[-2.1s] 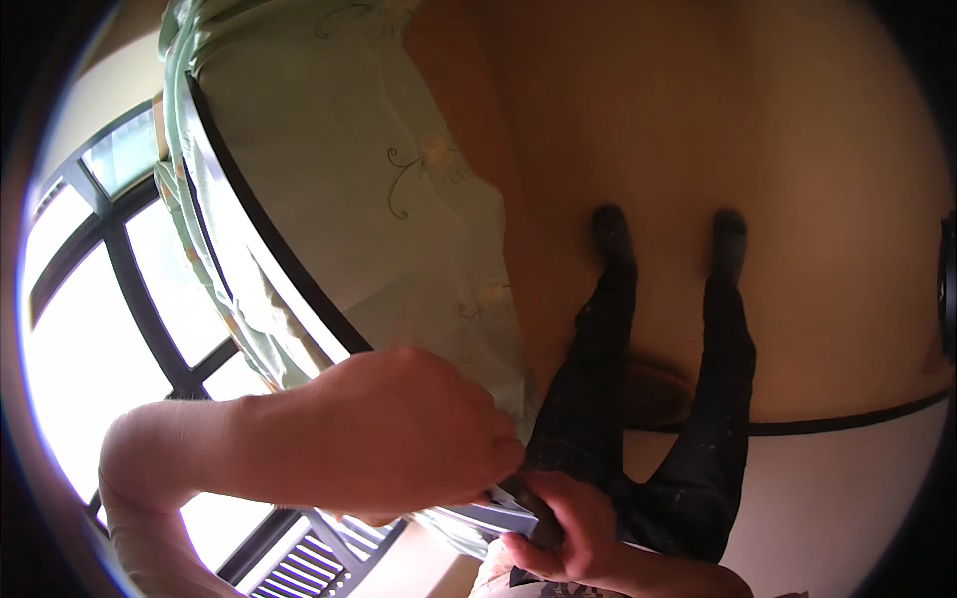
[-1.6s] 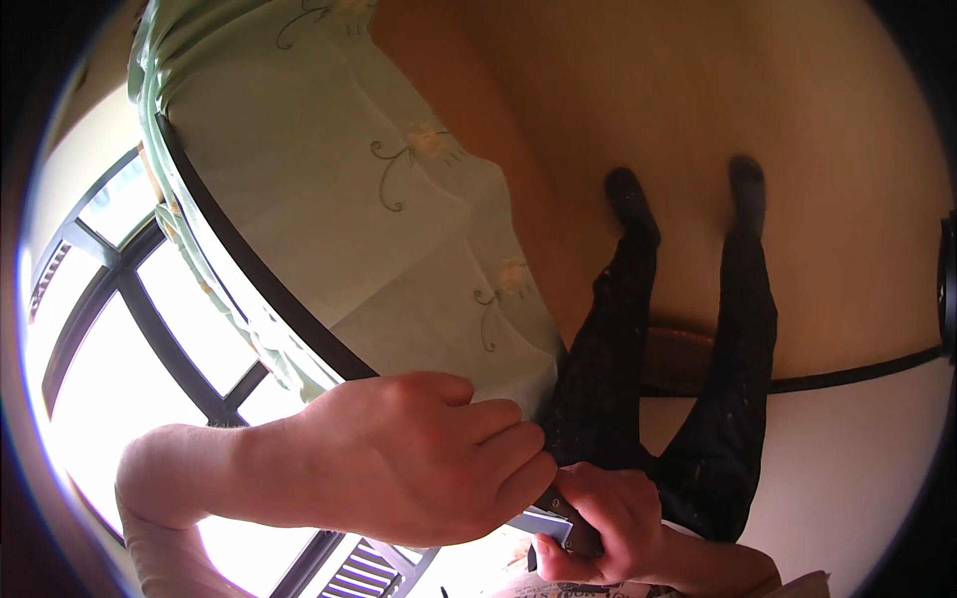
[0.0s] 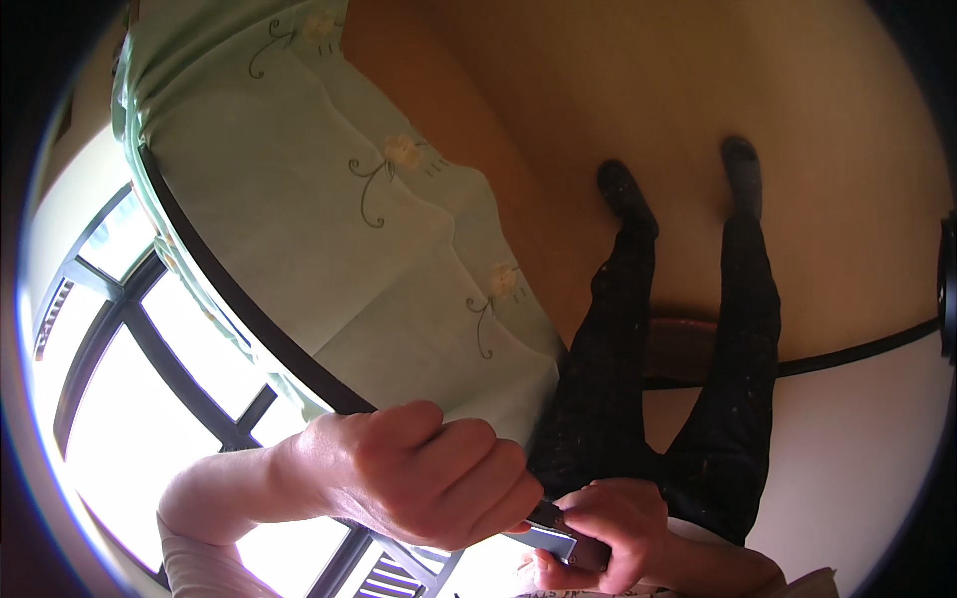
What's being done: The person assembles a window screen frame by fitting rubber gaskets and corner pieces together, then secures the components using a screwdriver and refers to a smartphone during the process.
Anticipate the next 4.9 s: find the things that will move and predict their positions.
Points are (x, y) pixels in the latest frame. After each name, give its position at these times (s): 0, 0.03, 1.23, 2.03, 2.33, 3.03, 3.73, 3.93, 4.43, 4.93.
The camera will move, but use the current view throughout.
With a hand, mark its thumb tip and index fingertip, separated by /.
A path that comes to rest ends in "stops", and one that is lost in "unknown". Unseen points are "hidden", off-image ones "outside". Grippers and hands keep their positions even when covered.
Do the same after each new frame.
gray metal window screen frame: (269, 341) (270, 340) (260, 337) (280, 340) (313, 323) (386, 262) (459, 443) (459, 443) (323, 535) (312, 550)
left hand: (479, 450)/(457, 482) (482, 449)/(459, 482) (482, 463)/(466, 463) (480, 460)/(435, 457) (500, 466)/(428, 450) (447, 460)/(425, 433) (509, 565)/(450, 519) outside/(487, 572) outside outside/(377, 591)
right hand: (537, 547)/(541, 498) (551, 543)/(560, 500) (564, 572)/(607, 521) (573, 566)/(595, 517) (576, 561)/(610, 492) (572, 574)/(605, 441) (719, 505)/(704, 400) (854, 453)/(824, 400) unknown

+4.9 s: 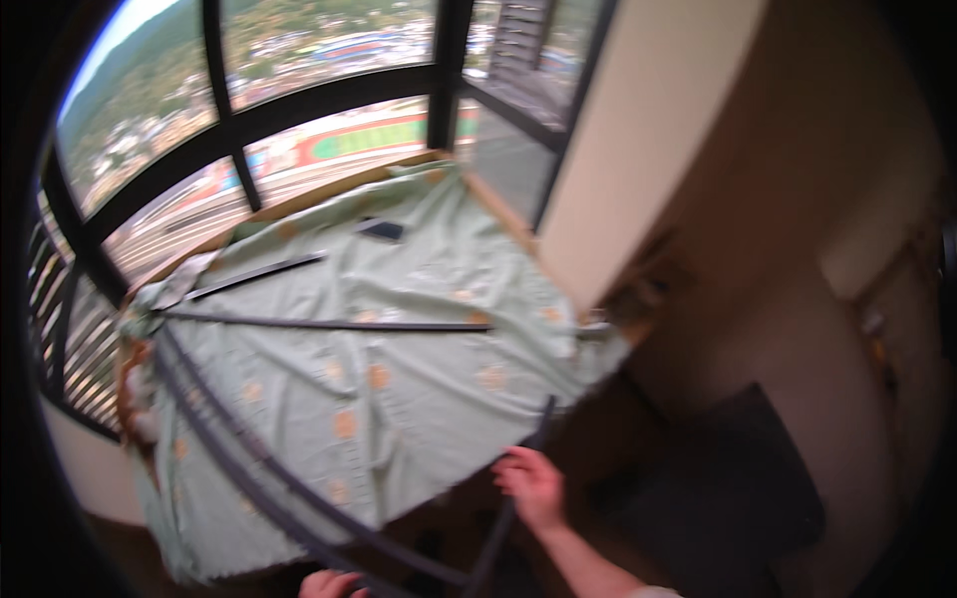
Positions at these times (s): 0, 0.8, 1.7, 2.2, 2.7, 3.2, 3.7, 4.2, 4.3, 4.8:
gray metal window screen frame: (329, 516) (656, 576) hidden hidden hidden hidden hidden hidden hidden hidden
left hand: (366, 594)/(363, 583) outside outside outside unknown
right hand: (518, 471)/(514, 454) outside unknown

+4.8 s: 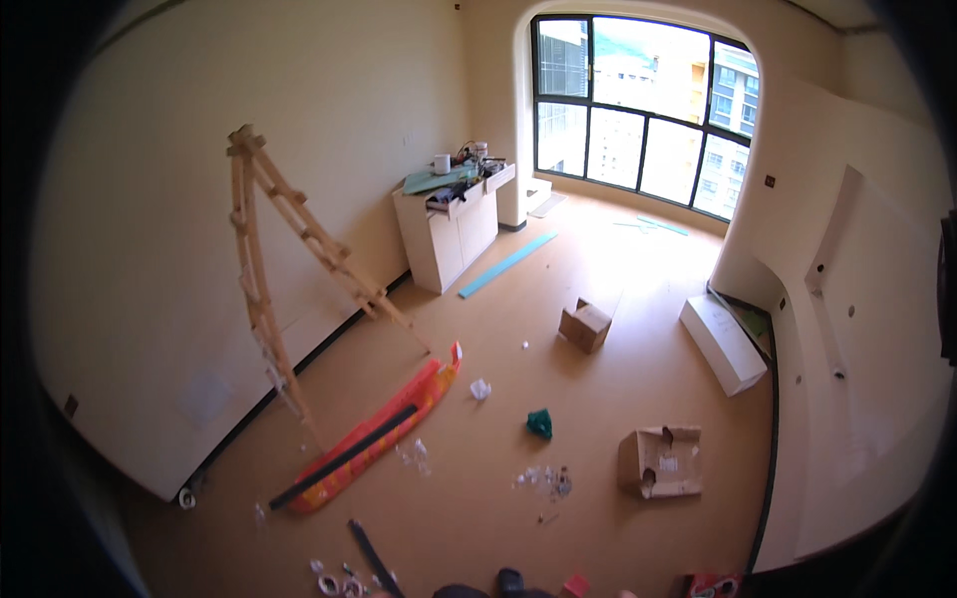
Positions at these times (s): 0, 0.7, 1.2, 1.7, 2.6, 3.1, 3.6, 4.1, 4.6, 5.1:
left hand: (395, 596)/(392, 591) (466, 246)/(465, 247) (467, 230)/(466, 233) (491, 222)/(490, 226) (514, 225)/(513, 227) (516, 216)/(515, 219) (523, 227)/(523, 231) (531, 224)/(533, 230) (554, 253)/(555, 256) (553, 243)/(554, 246)
right hand: (597, 591)/(598, 590) (592, 410)/(590, 414) (535, 214)/(534, 214) (516, 186)/(514, 184) (512, 217)/(511, 216) (521, 207)/(520, 208) (488, 173)/(486, 171) (484, 177)/(482, 177) (481, 176)/(479, 176) (476, 176)/(477, 177)

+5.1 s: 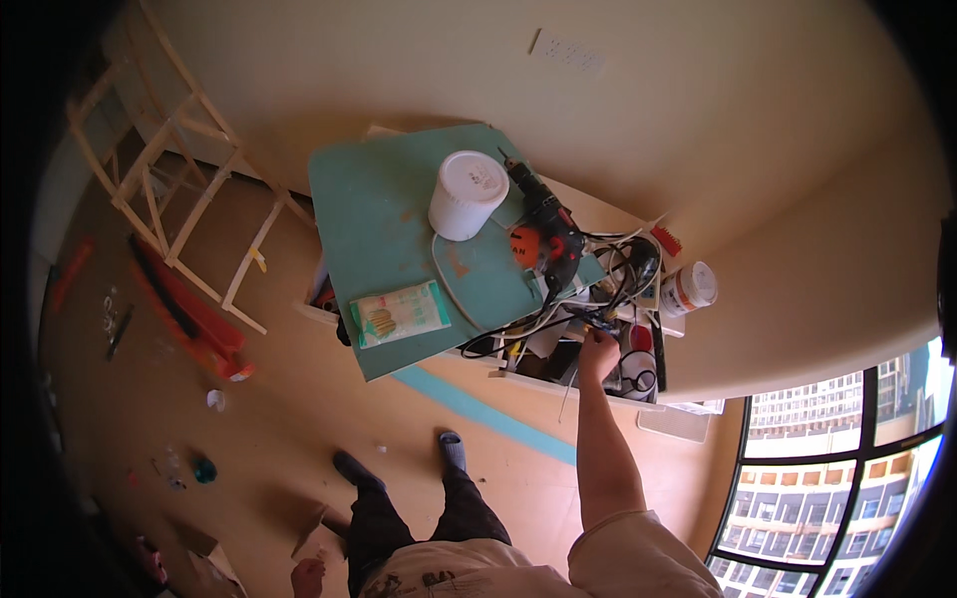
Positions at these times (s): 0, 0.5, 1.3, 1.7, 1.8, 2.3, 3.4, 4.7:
yellow and black screwdriver: hidden (601, 340) (162, 464) (97, 437) (88, 432) hidden hidden hidden
left hand: (317, 566)/(320, 564) (330, 556)/(330, 553) (179, 485)/(190, 485) (84, 439)/(84, 432) (82, 442)/(84, 438) unknown
right hand: (592, 331)/(594, 333) (608, 343)/(606, 344) (158, 457)/(159, 453) (104, 426)/(108, 436) (93, 421)/(96, 431) unknown

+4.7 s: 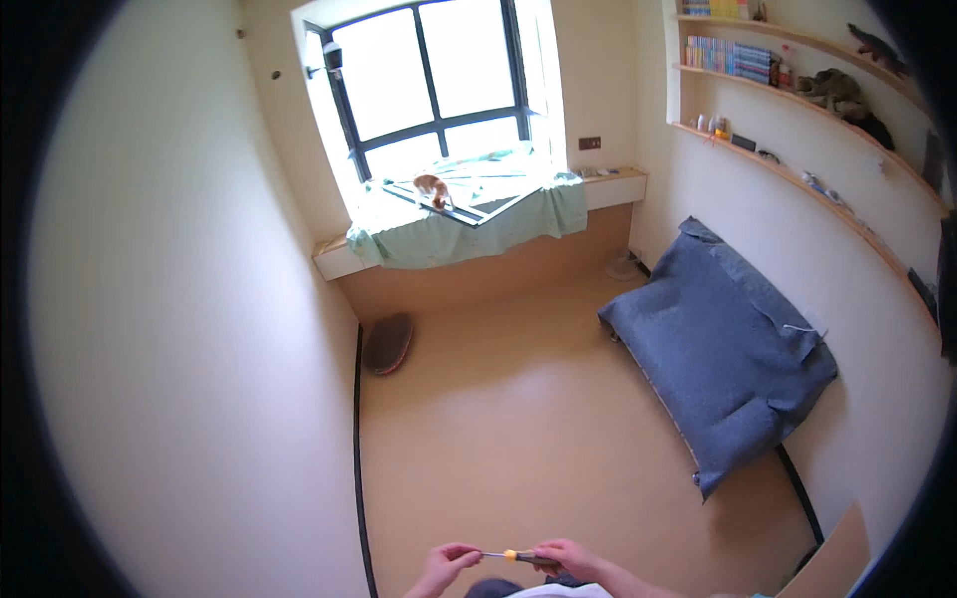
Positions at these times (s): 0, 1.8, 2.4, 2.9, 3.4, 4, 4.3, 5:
gray metal window screen frame: (464, 214) (464, 214) (464, 214) (464, 214) (464, 214) (464, 214) (458, 241) (457, 244)
yellow and black screwdriver: (514, 555) (480, 244) stops
left hand: (468, 557)/(471, 554) (469, 237)/(471, 239) (470, 237)/(471, 238) (471, 237)/(473, 236) (471, 236)/(473, 237) (471, 236)/(473, 236) (470, 236)/(473, 236) (463, 234)/(467, 237)
right hand: (532, 551)/(525, 561) (483, 248)/(484, 249) (483, 244)/(484, 249) stops

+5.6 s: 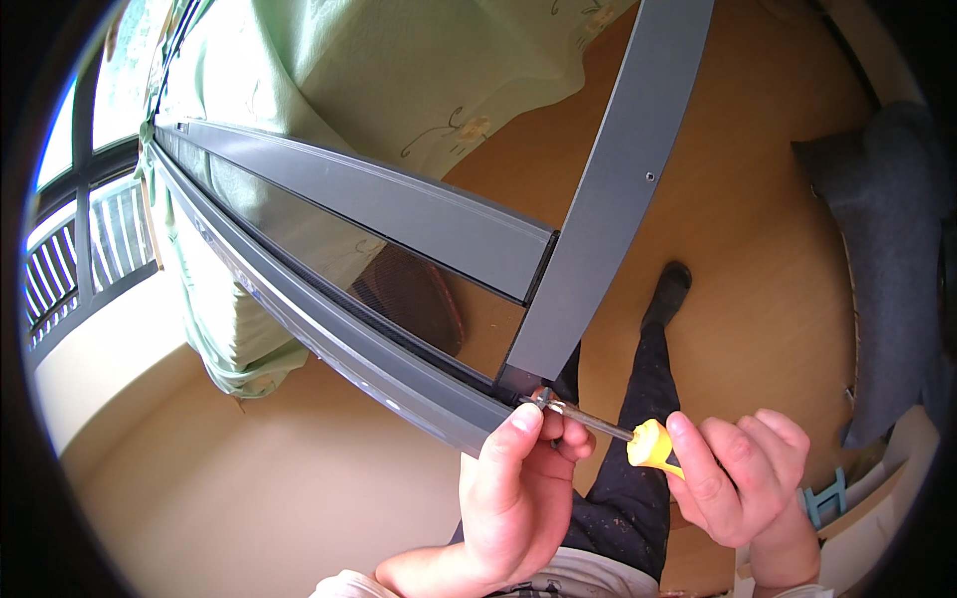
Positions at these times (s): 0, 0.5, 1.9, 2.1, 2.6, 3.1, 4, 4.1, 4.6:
gray metal window screen frame: (441, 232) (437, 239) (429, 245) (426, 246) (429, 248) (433, 252) (433, 240) (418, 243) (426, 237)
yellow and black screwdriver: (650, 446) (641, 447) (628, 448) (635, 445) (627, 457) (646, 448) (650, 438) (641, 441) (640, 443)
left hand: (520, 415)/(549, 411) (515, 411)/(547, 397) (509, 413)/(556, 400) (498, 408)/(542, 403) (503, 417)/(551, 407) (488, 398)/(537, 382) (553, 425)/(557, 395) stops
right hand: (668, 470)/(685, 420) (664, 473)/(655, 416) (652, 468)/(635, 425) (654, 460)/(627, 441) (744, 447)/(677, 444) (759, 468)/(725, 430) (728, 487)/(739, 405) (741, 486)/(728, 413) (671, 491)/(694, 437)

